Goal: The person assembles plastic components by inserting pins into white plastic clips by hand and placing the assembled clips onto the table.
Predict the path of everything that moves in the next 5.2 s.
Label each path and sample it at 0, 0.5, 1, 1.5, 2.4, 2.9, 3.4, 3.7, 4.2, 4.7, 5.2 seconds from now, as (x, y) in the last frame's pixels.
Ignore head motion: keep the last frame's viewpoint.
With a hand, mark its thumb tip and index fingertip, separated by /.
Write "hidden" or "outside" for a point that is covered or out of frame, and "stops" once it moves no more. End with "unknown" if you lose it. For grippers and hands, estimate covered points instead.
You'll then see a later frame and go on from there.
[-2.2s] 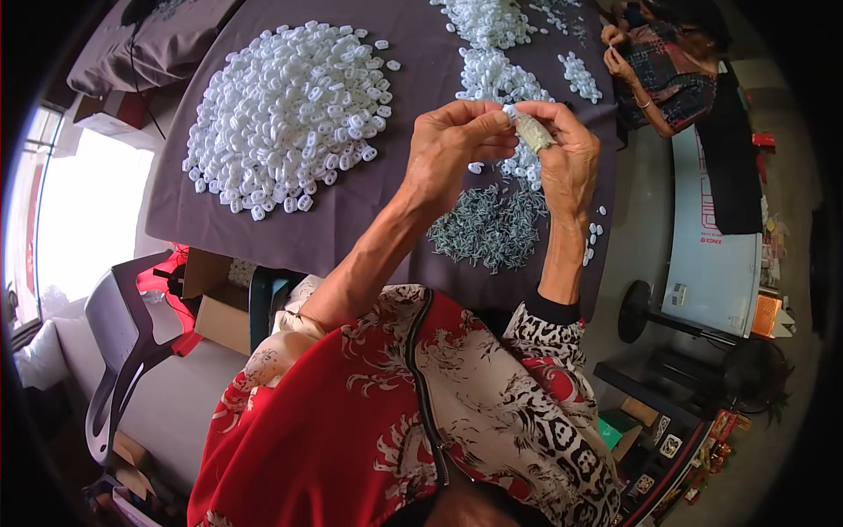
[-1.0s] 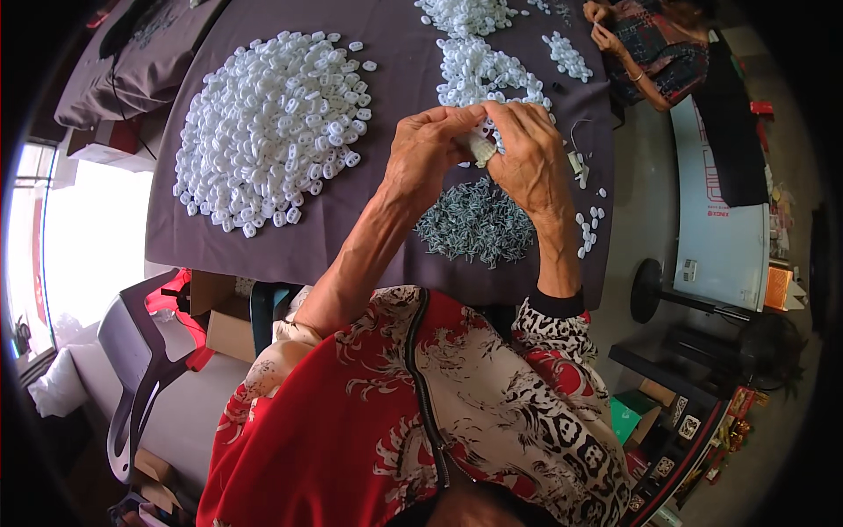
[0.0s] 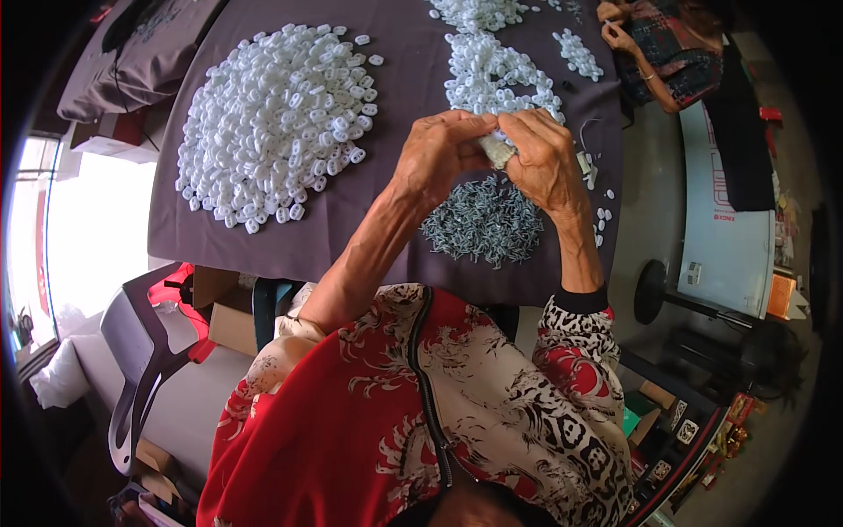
white oval plastic clip: (498, 133) (407, 94) hidden hidden hidden hidden hidden hidden hidden hidden hidden
left hand: (486, 115)/(491, 126) (393, 86)/(396, 90) (402, 126)/(408, 116) (474, 145)/(471, 146) (502, 136)/(501, 128) (499, 132)/(504, 126) (499, 141)/(505, 132) (499, 143)/(504, 134) (501, 145)/(505, 135) (499, 140)/(498, 131) (493, 125)/(494, 130)
right hand: (515, 142)/(510, 132) (511, 144)/(510, 132) (499, 161)/(493, 152) (498, 163)/(494, 155) (524, 139)/(513, 126) (524, 134)/(516, 111) (524, 140)/(516, 113) (523, 142)/(517, 116) (522, 149)/(513, 119) (515, 137)/(509, 114) (524, 134)/(519, 115)

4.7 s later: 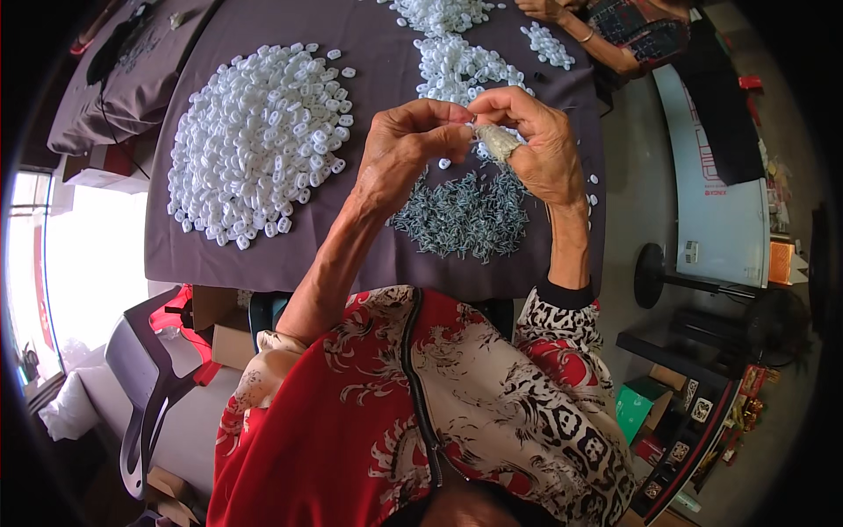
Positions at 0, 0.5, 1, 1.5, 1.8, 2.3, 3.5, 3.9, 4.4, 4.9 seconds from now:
small white plastic insert: (470, 126) (464, 121) (468, 115) (436, 76) (449, 75) (451, 93) (476, 103) stops
white oval plastic clip: (444, 163) (444, 163) (444, 163) (462, 141) (474, 126) (497, 100) (504, 90) (501, 90) (501, 94) (491, 101)
left hand: (467, 134)/(467, 126) (460, 120)/(462, 125) (467, 120)/(467, 125) (434, 78)/(437, 80) (443, 77)/(449, 78) (450, 94)/(452, 99) (476, 105)/(478, 108) (478, 105)/(479, 110) (479, 108)/(479, 113) (481, 107)/(484, 106)
right hand: (483, 129)/(474, 107) (492, 125)/(485, 108) (483, 121)/(480, 112) (455, 158)/(443, 152) (455, 173)/(454, 174) (515, 105)/(503, 83) (517, 103)/(510, 74) (518, 104)/(508, 74) (521, 110)/(504, 79) (510, 112)/(496, 86)

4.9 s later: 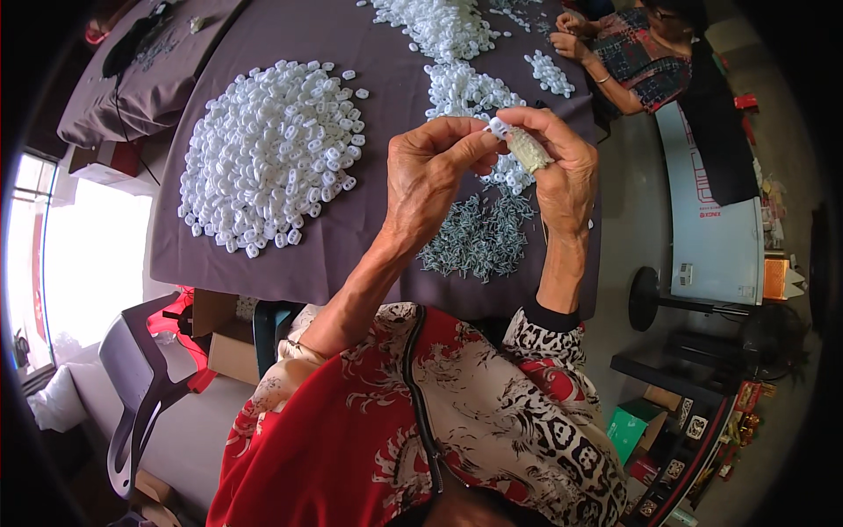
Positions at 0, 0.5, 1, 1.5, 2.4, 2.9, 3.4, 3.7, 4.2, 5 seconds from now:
white oval plastic clip: (499, 128) (491, 130) (491, 141) (490, 151) (492, 157) (489, 157) (472, 152) (467, 146) hidden hidden
left hand: (491, 134)/(493, 133) (481, 131)/(487, 140) (477, 128)/(483, 141) (480, 135)/(485, 146) (478, 142)/(481, 150) (474, 144)/(478, 151) (464, 143)/(468, 148) (459, 136)/(459, 135) (296, 153)/(296, 143) (416, 179)/(416, 170)
right hand: (516, 139)/(505, 114) (505, 148)/(497, 119) (500, 159)/(495, 125) (503, 166)/(493, 130) (505, 165)/(495, 141) (494, 164)/(488, 138) (494, 157)/(484, 139) (507, 147)/(497, 140) (498, 168)/(497, 158) (468, 171)/(460, 166)

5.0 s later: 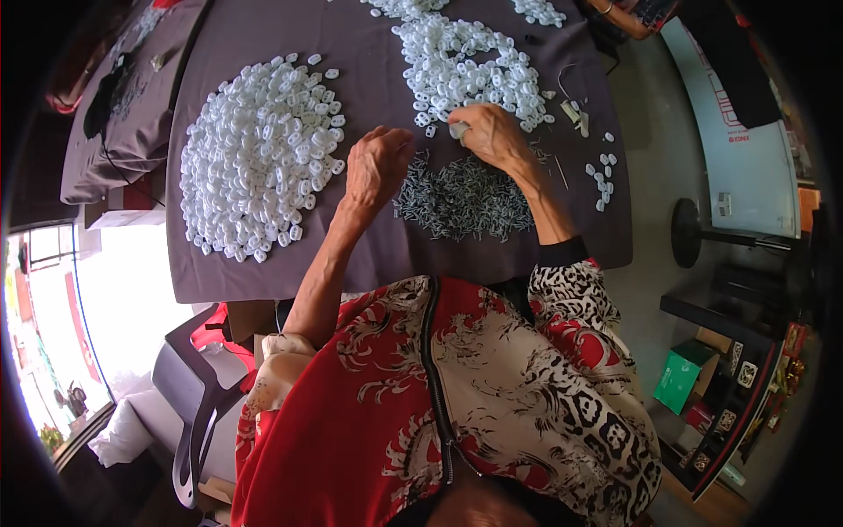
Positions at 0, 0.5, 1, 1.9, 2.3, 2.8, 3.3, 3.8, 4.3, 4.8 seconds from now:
small white plastic insert: hidden hidden hidden hidden (432, 179) (440, 159) (430, 126) (433, 124) (441, 127) (442, 125)
left hand: (409, 146)/(407, 136) (417, 131)/(417, 123) (416, 126)/(413, 117) (432, 153)/(435, 157) (433, 162)/(437, 166) (432, 145)/(442, 146) (427, 128)/(431, 125) (426, 127)/(427, 124) (436, 131)/(433, 128) (439, 132)/(436, 129)
right hand: (464, 124)/(455, 121) (445, 126)/(446, 126) (464, 130)/(465, 128) (461, 157)/(456, 154) (459, 167)/(454, 162) (456, 144)/(453, 141) (461, 136)/(455, 126) (462, 127)/(457, 119) (468, 129)/(466, 118) (471, 129)/(466, 119)

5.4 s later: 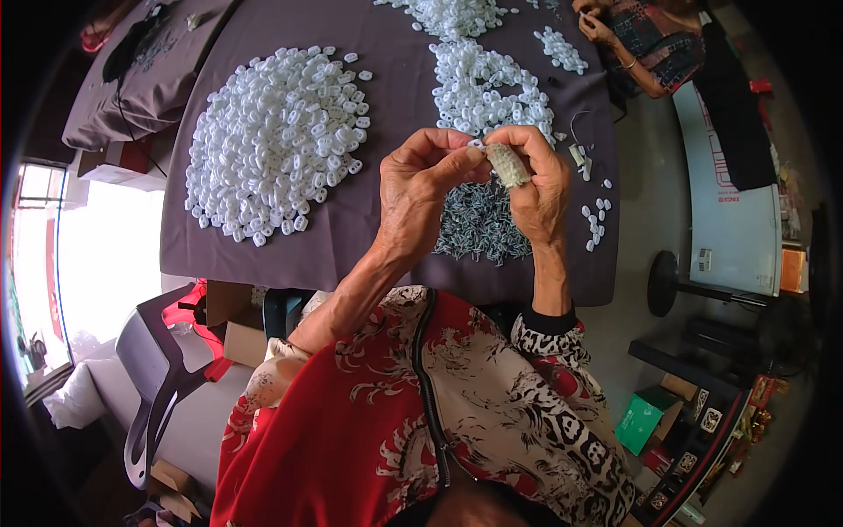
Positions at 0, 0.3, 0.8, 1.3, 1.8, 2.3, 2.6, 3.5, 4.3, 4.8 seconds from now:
small white plastic insert: (476, 144) (474, 140) (475, 144) (476, 143) (472, 133) (430, 105) (439, 115) (420, 146) (414, 151) (404, 146)
white oval plastic clip: hidden hidden hidden hidden hidden hidden hidden (486, 140) (439, 152) (431, 151)
left hand: (474, 151)/(472, 147) (471, 147)/(468, 140) (473, 148)/(473, 137) (479, 150)/(480, 146) (473, 140)/(474, 139) (433, 109)/(436, 111) (431, 118)/(433, 121) (413, 148)/(414, 150) (418, 153)/(417, 151) (409, 149)/(406, 145)
right hand: (496, 151)/(493, 142) (497, 147)/(493, 135) (500, 148)/(494, 136) (509, 148)/(496, 134) (502, 139)/(488, 124) (508, 147)/(499, 136) (511, 173)/(497, 160) (497, 147)/(481, 135) (451, 161)/(441, 145) (445, 161)/(434, 143)

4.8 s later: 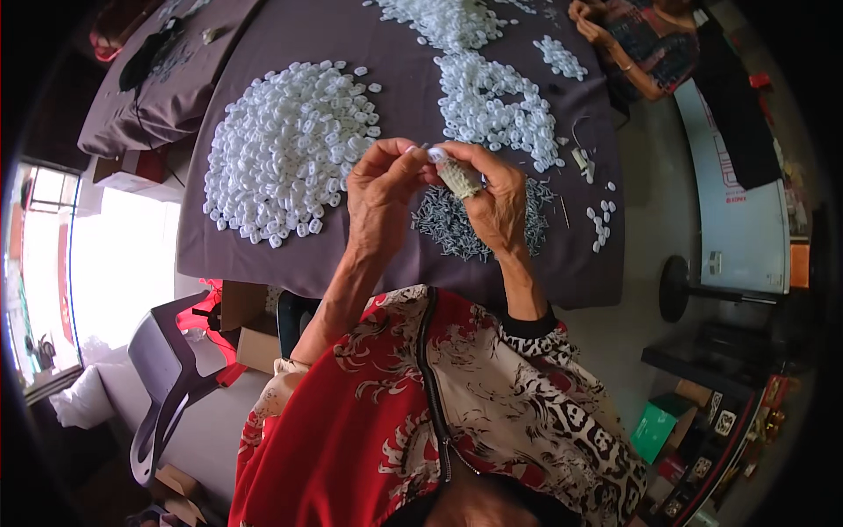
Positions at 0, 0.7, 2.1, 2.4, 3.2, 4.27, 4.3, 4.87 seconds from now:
small white plastic insert: (412, 150) (436, 145) (483, 101) (478, 101) (473, 102) hidden hidden hidden
white oval plastic clip: (437, 154) (460, 152) (505, 91) (499, 88) (490, 91) (481, 101) (479, 100) (484, 108)
left hand: (417, 152)/(415, 149) (443, 147)/(441, 146) (496, 108)/(492, 106) (489, 105)/(485, 105) (481, 105)/(484, 107) (472, 105)/(479, 108) (469, 105)/(477, 108) (461, 103)/(475, 108)
right hand: (451, 163)/(440, 147) (472, 163)/(462, 145) (518, 100)/(508, 88) (511, 96)/(501, 86) (502, 99)/(492, 92) (498, 114)/(494, 102) (496, 116)/(493, 102) (497, 125)/(488, 93)

